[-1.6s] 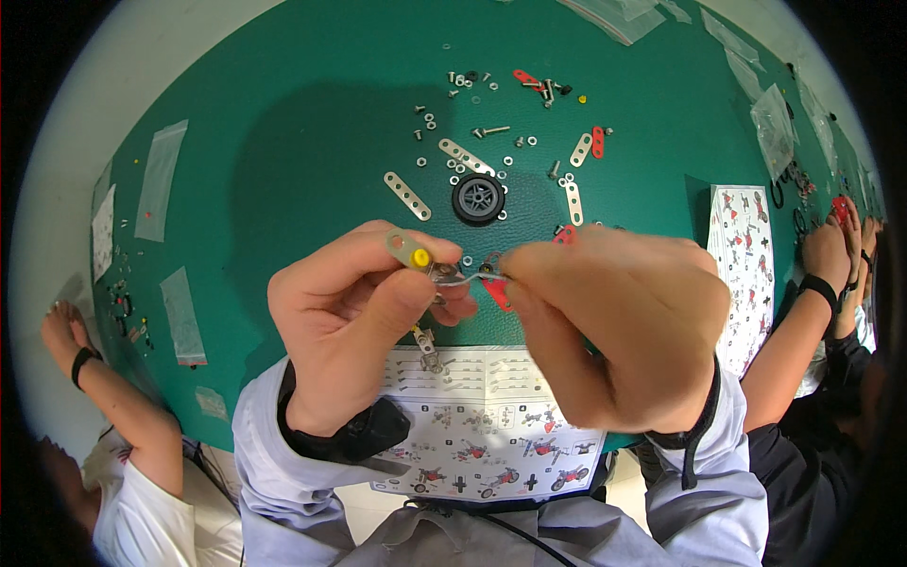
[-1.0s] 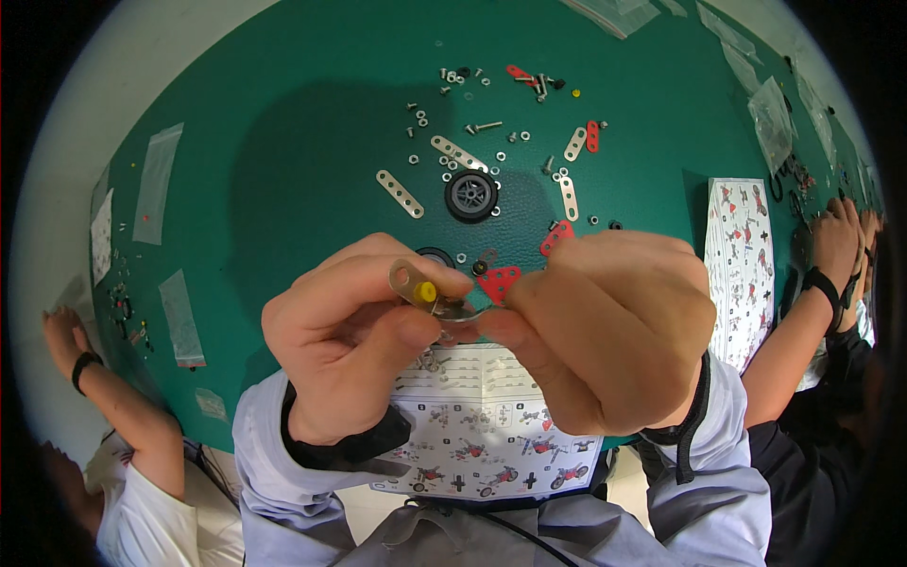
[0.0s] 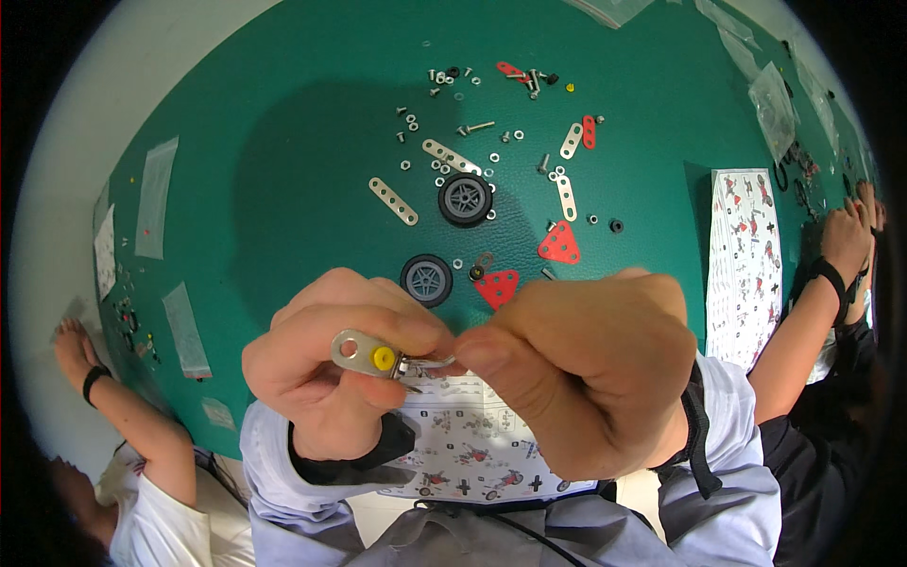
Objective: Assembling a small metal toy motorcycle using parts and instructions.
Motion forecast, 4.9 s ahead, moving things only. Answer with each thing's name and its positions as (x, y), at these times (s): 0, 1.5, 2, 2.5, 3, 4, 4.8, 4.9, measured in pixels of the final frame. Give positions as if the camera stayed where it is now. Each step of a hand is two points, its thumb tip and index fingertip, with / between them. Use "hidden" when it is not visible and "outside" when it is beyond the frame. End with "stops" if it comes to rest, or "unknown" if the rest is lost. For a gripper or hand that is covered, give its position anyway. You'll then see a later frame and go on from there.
metal bracket assembly with yellow cap: (393, 363) (417, 300) (418, 298) (418, 296) (419, 294) (426, 286) (419, 307) (418, 310)
small flat metal wrench: (446, 361) (457, 318) (456, 316) (455, 316) (448, 310) (443, 300) (437, 323) hidden
left hand: (392, 397)/(417, 321) (376, 317)/(442, 279) unknown
right hand: (469, 343)/(480, 355) (493, 297)/(557, 340) (492, 296)/(558, 343) (493, 292)/(551, 335) (491, 297)/(529, 327) (487, 294)/(536, 325) (473, 326)/(531, 352) (473, 325)/(530, 351)

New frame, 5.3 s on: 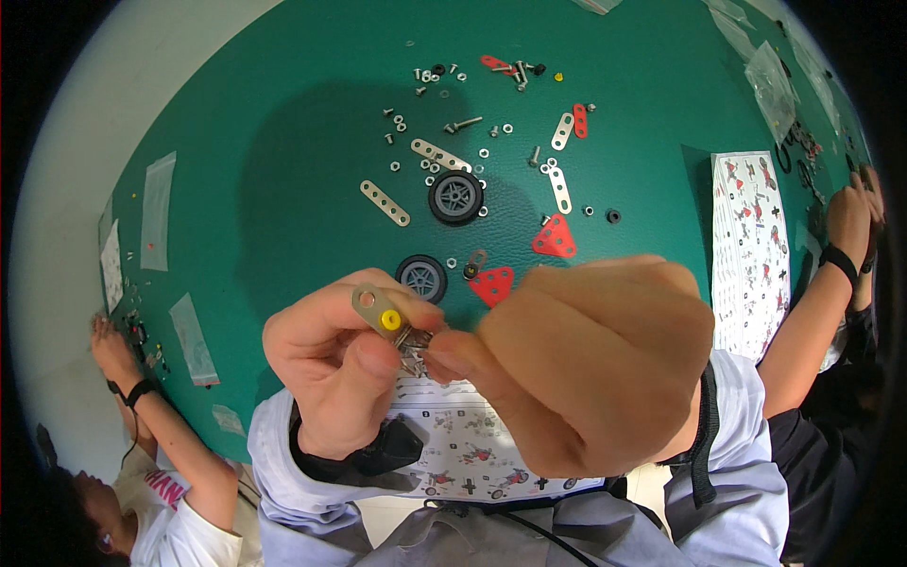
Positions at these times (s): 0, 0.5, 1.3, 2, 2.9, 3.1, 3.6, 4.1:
metal bracket assembly with yellow cap: (400, 332) (393, 344) (367, 276) (359, 236) (357, 231) (367, 240) (487, 337) (485, 349)
small flat metal wrench: hidden hidden (484, 305) (516, 222) (573, 159) (584, 184) (582, 155) (582, 155)
left hand: (371, 360)/(409, 310) (362, 374)/(410, 310) (308, 264)/(390, 253) (309, 228)/(370, 214) (312, 218)/(374, 204) (323, 222)/(392, 213) (469, 305)/(471, 286) (463, 363)/(453, 308)
right hand: (461, 340)/(519, 360) (463, 340)/(501, 361) (543, 275)/(555, 287) (552, 212)/(582, 242) (599, 146)/(621, 147) (607, 156)/(615, 142) (513, 319)/(480, 294) (520, 328)/(503, 310)

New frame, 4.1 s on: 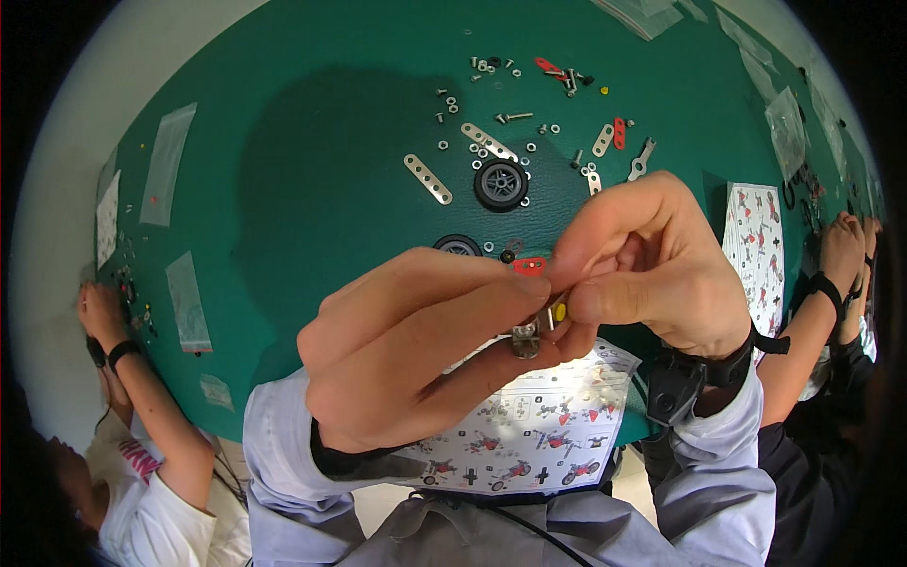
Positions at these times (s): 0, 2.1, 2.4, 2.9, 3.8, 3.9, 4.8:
metal bracket assembly with yellow cap: (539, 326) (560, 412) (553, 439) (556, 464) (543, 463) (542, 468) (552, 494)
left hand: (504, 342)/(521, 279) (527, 451)/(552, 407) (507, 466)/(540, 449) (508, 476)/(523, 443) (506, 501)/(525, 440) (507, 513)/(530, 445) (501, 512)/(513, 488)
right hand: (574, 308)/(562, 289) (591, 422)/(589, 376) (581, 438)/(573, 396) (577, 469)/(578, 428) (576, 489)/(583, 444) (578, 487)/(582, 446) (591, 501)/(574, 456)

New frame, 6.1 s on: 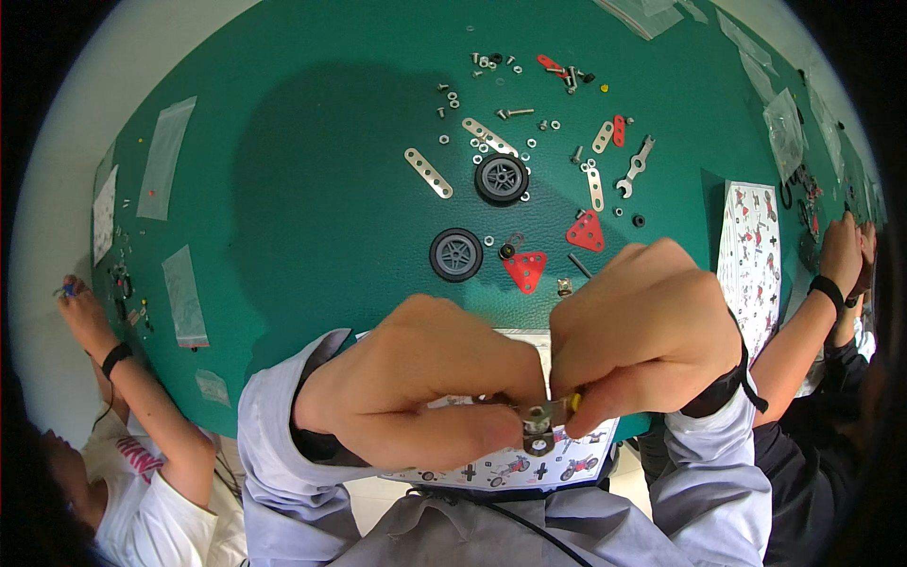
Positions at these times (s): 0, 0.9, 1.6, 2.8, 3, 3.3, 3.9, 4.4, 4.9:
metal bracket assembly with yellow cap: (541, 418) (545, 464) (548, 460) (545, 460) (554, 466) (553, 482) (550, 427) (546, 349) (541, 367)
left hand: (502, 428)/(506, 414) (535, 438)/(507, 431) (529, 453)/(534, 423) (528, 459)/(534, 440) (537, 470)/(525, 456) (529, 474)/(531, 451) (510, 432)/(541, 405) (543, 419)/(534, 355) (568, 470)/(579, 380)
right hand: (557, 447)/(565, 389) (551, 450)/(611, 389) (546, 437)/(621, 394) (564, 505)/(570, 449) (551, 508)/(552, 458) (547, 504)/(551, 448) (569, 509)/(571, 408) (600, 288)/(551, 305) (569, 315)/(541, 313)

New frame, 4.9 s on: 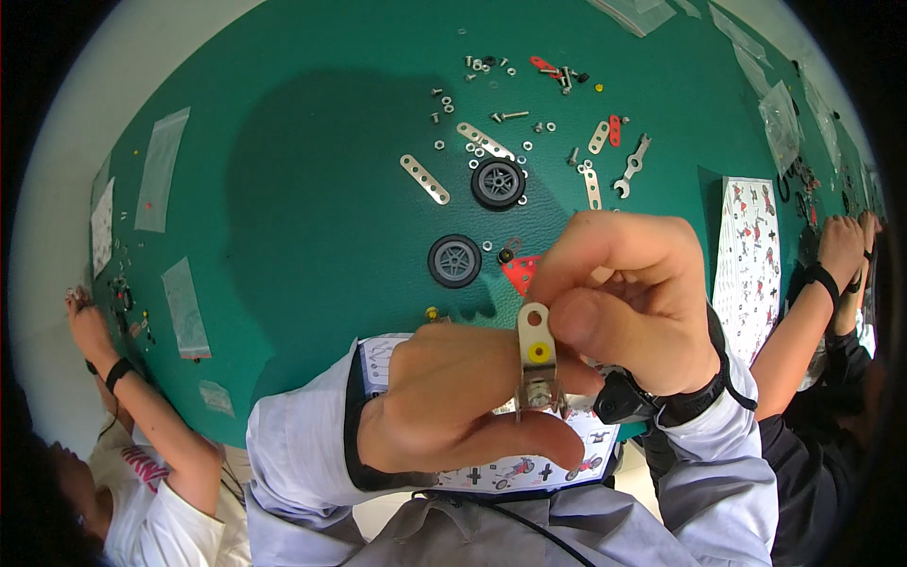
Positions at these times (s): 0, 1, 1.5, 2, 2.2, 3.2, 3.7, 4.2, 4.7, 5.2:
metal bracket assembly with yellow cap: (539, 371) (591, 412) (566, 411) (556, 396) (550, 396) (546, 402) (524, 362) (516, 336) (533, 329) (546, 336)
left hand: (568, 473)/(578, 383) (625, 458)/(640, 400) (480, 445)/(490, 461) (436, 425)/(457, 444) (416, 416)/(441, 439) (385, 442)/(457, 447) (540, 410)/(520, 396) (529, 390)/(537, 369) (536, 377)/(567, 362) (579, 366)/(587, 333)
right hand: (564, 321)/(537, 318) (609, 349)/(506, 379) (539, 262)/(500, 453) (511, 253)/(478, 425) (494, 253)/(476, 421) (462, 266)/(496, 426) (480, 244)/(471, 388) (821, 317)/(850, 360) (800, 315)/(843, 360) (793, 340)/(841, 372)

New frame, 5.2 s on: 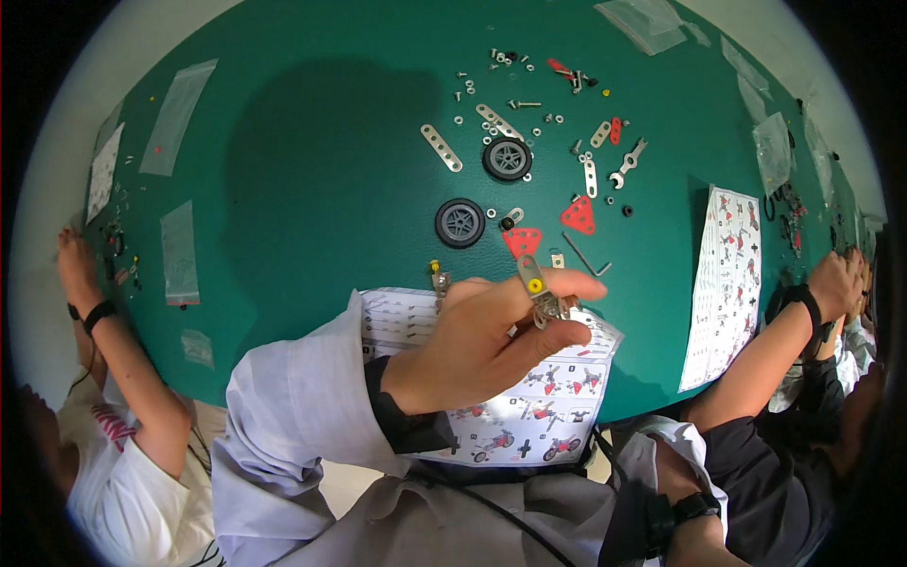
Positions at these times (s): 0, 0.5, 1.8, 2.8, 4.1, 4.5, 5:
metal bracket assembly with yellow cap: (543, 299) (577, 346) (552, 335) (574, 333) (559, 344) (556, 341) (563, 358)
left hand: (572, 329)/(580, 300) (596, 377)/(553, 349) (571, 330)/(521, 330) (562, 372)/(559, 276) (571, 389)/(530, 300) (571, 382)/(533, 295) (569, 406)/(540, 304)
right hand: (770, 318)/(818, 351) (731, 342)/(786, 362) (573, 457)/(631, 306) (585, 347)/(607, 290) (566, 358)/(604, 314) (562, 353)/(604, 306) (560, 351)/(613, 317)

